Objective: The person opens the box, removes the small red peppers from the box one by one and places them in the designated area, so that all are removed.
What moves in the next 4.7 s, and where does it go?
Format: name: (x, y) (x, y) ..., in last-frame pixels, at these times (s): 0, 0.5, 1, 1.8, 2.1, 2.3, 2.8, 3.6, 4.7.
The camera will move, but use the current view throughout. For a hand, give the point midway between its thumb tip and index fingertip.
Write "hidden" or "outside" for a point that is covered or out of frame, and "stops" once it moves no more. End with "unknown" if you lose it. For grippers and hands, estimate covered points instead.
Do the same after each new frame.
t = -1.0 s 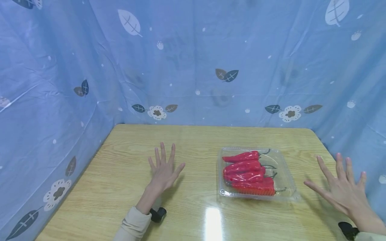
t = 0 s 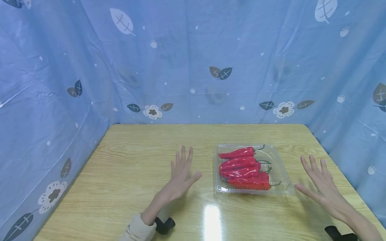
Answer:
clear plastic clamshell box: (252, 169) (252, 169) (251, 169) (251, 169) (252, 169) (252, 168) (252, 168) (253, 166) (254, 160)
left hand: (196, 161) (216, 173) (219, 176) (220, 178) (221, 177) (222, 175) (224, 177) (221, 171) (226, 130)
right hand: (303, 170) (292, 176) (290, 175) (287, 177) (287, 178) (288, 178) (289, 176) (291, 175) (290, 192)

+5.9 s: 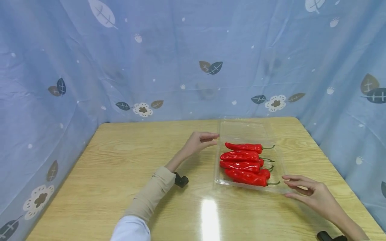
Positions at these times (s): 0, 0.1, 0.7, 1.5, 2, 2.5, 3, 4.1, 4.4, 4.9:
small red pepper: (247, 177) (247, 177) (247, 177) (255, 178) (255, 180) (260, 179) (246, 178) (201, 145) (201, 135) (205, 136)
left hand: (220, 140) (222, 146) (265, 180) (269, 179) (271, 181) (272, 183) (261, 178) (204, 130) (203, 120) (207, 124)

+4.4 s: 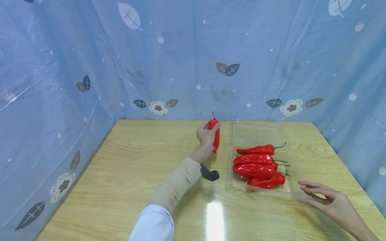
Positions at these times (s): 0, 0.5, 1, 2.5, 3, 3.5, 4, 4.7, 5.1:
small red pepper: (255, 171) (255, 171) (255, 171) (255, 171) (255, 171) (255, 171) (255, 171) (269, 172) (271, 173)
left hand: (217, 121) (220, 124) (221, 129) (223, 137) (238, 163) (263, 176) (279, 175) (283, 174) (284, 176)

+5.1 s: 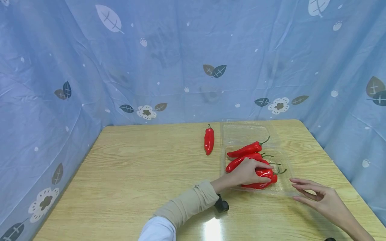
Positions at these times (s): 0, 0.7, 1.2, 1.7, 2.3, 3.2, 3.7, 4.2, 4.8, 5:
small red pepper: (261, 174) (259, 172) (244, 170) (218, 170) (198, 149) (194, 136) (195, 136) (196, 137) stops
left hand: (274, 175) (272, 172) (258, 167) (231, 159) (204, 134) (197, 126) (197, 127) (196, 126) (195, 124) (199, 130)

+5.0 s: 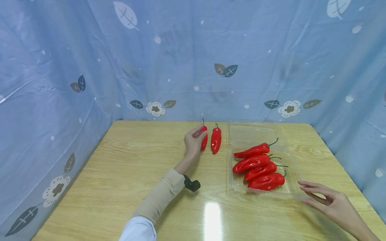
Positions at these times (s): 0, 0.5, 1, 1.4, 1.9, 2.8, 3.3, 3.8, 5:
small red pepper: (252, 163) (252, 163) (252, 163) (252, 163) (262, 163) (262, 159) (230, 160) (195, 162) (192, 135)
left hand: (206, 128) (218, 149) (248, 163) (267, 162) (275, 165) (273, 161) (239, 159) (200, 152) (192, 128)

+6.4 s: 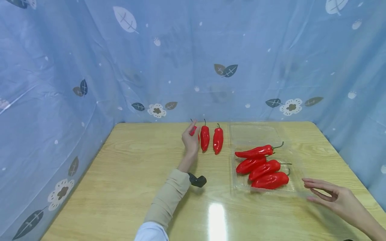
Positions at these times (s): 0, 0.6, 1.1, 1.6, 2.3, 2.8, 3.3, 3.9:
small red pepper: (256, 152) (256, 152) (256, 152) (259, 153) (265, 161) (270, 166) (267, 165) (239, 157)
left hand: (199, 123) (240, 146) (257, 157) (273, 153) (273, 161) (280, 166) (278, 166) (249, 157)

